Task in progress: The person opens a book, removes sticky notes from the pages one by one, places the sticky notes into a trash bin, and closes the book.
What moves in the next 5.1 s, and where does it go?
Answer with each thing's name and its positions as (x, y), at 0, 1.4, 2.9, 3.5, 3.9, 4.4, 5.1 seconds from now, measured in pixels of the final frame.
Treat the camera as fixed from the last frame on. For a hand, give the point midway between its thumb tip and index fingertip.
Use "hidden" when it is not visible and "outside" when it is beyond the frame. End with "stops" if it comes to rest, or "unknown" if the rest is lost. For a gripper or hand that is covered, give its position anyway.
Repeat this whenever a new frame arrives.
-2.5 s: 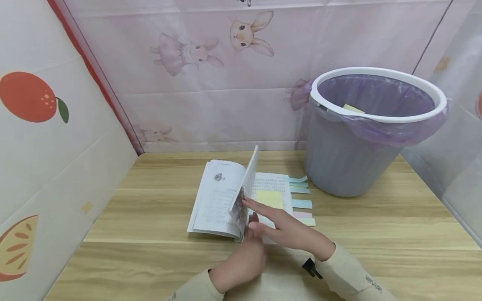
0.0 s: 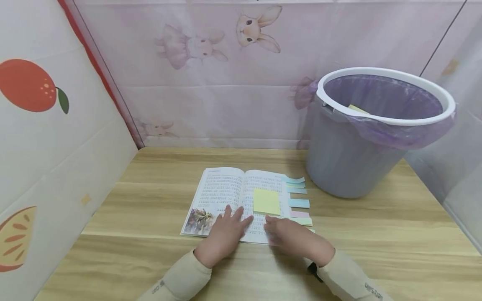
yellow square sticky note: (267, 201) (273, 184) (382, 88) hidden hidden hidden hidden
pale green sticky tab: (299, 221) (299, 221) (299, 221) (299, 221) (299, 221) (292, 219) (289, 212)
right hand: (266, 232) (280, 184) (398, 93) (346, 132) (295, 222) (293, 217) (291, 215)

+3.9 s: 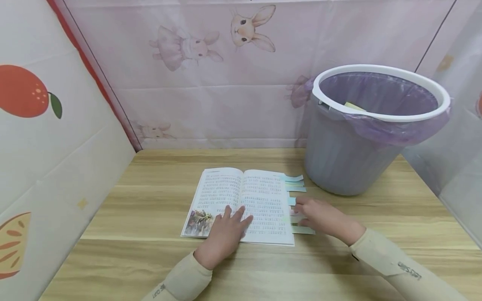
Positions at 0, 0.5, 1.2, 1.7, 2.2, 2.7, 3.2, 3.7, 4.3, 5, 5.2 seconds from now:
pale green sticky tab: (293, 219) (291, 218) (287, 211) (319, 165) (370, 93) hidden hidden hidden hidden hidden hidden
light blue sticky tab: (292, 178) (292, 178) (292, 178) (292, 178) (292, 178) (292, 178) (283, 178) (283, 178) (283, 171) (365, 83) (364, 85)
right hand: (294, 220) (292, 215) (290, 213) (299, 187) (378, 93) (350, 111) (283, 179) (280, 178) (282, 170) (341, 100) (368, 85)

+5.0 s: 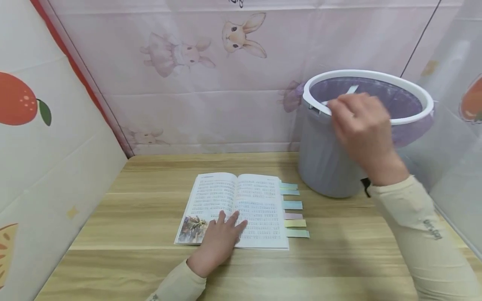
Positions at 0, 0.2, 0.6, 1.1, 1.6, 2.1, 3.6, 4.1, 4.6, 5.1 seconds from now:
light blue sticky tab: (352, 90) (351, 92) (362, 101) hidden hidden hidden hidden hidden hidden hidden
left hand: (240, 231) (239, 230) (240, 230) (240, 228) (241, 229) (240, 230) (254, 248) (233, 231) stops
right hand: (329, 107) (355, 92) (368, 100) (304, 170) (282, 220) (274, 219) (253, 231) (257, 232) (256, 232) (252, 227)

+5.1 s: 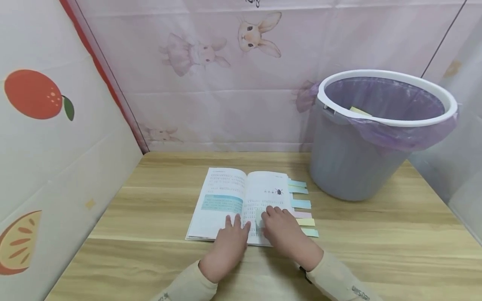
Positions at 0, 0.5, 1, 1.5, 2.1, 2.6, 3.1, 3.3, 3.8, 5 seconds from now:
pale gray-green square sticky note: (262, 224) (268, 214) (278, 207) (285, 201) (295, 182) (384, 97) hidden hidden hidden hidden
pale green sticky tab: (307, 232) (307, 232) (307, 232) (307, 232) (307, 232) (307, 232) (307, 232) (307, 232) (295, 229) (296, 228)
right hand: (262, 226) (273, 214) (285, 205) (293, 199) (301, 180) (393, 112) (364, 130) (309, 202) (300, 228) (294, 228)

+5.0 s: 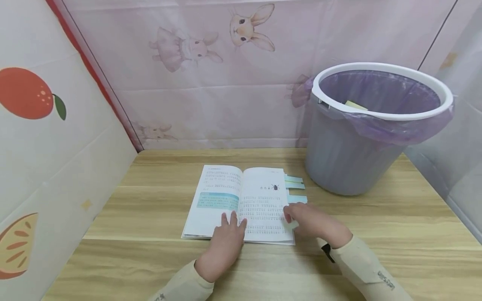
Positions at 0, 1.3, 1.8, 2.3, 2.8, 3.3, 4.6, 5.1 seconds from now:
pale green sticky tab: (291, 225) (290, 224) (291, 209) (379, 89) hidden hidden hidden hidden
left hand: (240, 231) (240, 230) (240, 229) (240, 231) (240, 230) (240, 229) (280, 256) (262, 234)
right hand: (290, 224) (289, 221) (291, 206) (385, 89) (382, 92) (290, 204) (273, 200) (265, 197)

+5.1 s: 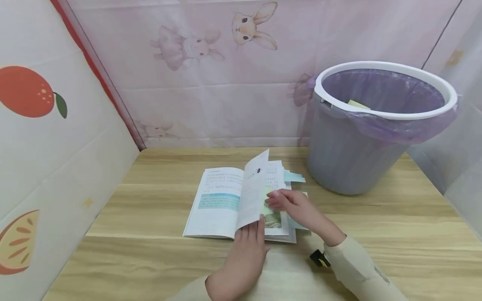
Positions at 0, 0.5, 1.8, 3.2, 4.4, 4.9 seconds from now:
light green square sticky note: (267, 201) (267, 201) (250, 198) (256, 193) (350, 93) (385, 100)
left hand: (263, 233) (243, 215) (240, 220) stops
right hand: (266, 197) (264, 220) (247, 213) (265, 191) (368, 98) (402, 91)

